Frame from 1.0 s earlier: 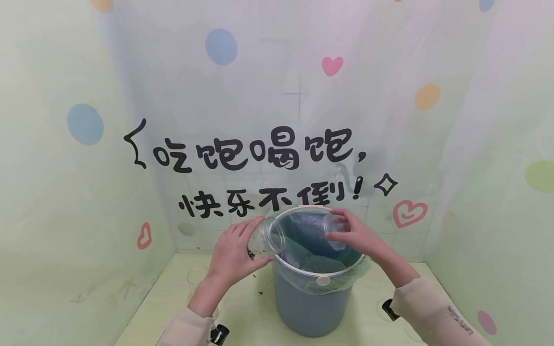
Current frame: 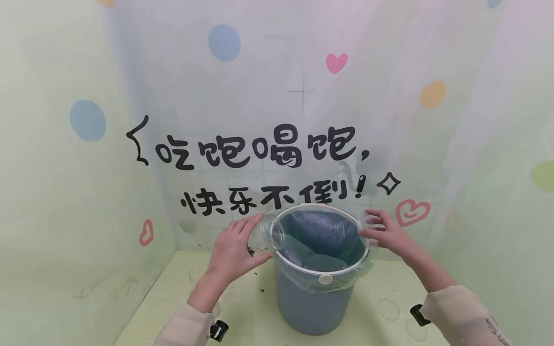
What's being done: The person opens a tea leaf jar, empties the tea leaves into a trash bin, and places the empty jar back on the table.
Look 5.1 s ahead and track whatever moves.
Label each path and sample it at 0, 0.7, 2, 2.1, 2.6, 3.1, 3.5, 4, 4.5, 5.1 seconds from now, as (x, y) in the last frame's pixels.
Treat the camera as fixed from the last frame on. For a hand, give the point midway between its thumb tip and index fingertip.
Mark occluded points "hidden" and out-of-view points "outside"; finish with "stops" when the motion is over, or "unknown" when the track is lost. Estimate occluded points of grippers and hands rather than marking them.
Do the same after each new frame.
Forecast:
clear glass jar: (261, 235) (261, 236) (259, 237) (258, 237) (257, 237) (257, 236) (257, 233) (258, 232) (261, 228) (270, 207)
small clear cup-shaped lid: (372, 229) (399, 239) (388, 301) (383, 310) (382, 330) (388, 329) (393, 331) stops
left hand: (261, 234) (261, 235) (258, 236) (258, 236) (257, 236) (256, 235) (256, 233) (256, 231) (260, 227) (272, 208)
right hand: (355, 220) (384, 232) (377, 299) (374, 307) (373, 331) (378, 324) (381, 271) (358, 231) (350, 238) (351, 239)

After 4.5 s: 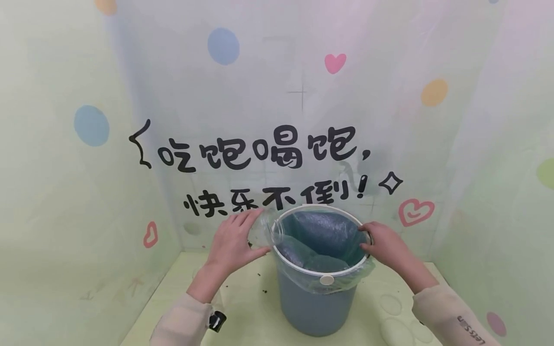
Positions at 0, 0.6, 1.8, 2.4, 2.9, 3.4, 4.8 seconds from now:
clear glass jar: (261, 229) (270, 208) (289, 182) (289, 179) (285, 200) hidden (237, 233)
left hand: (260, 228) (272, 209) (286, 178) (288, 180) (287, 201) unknown

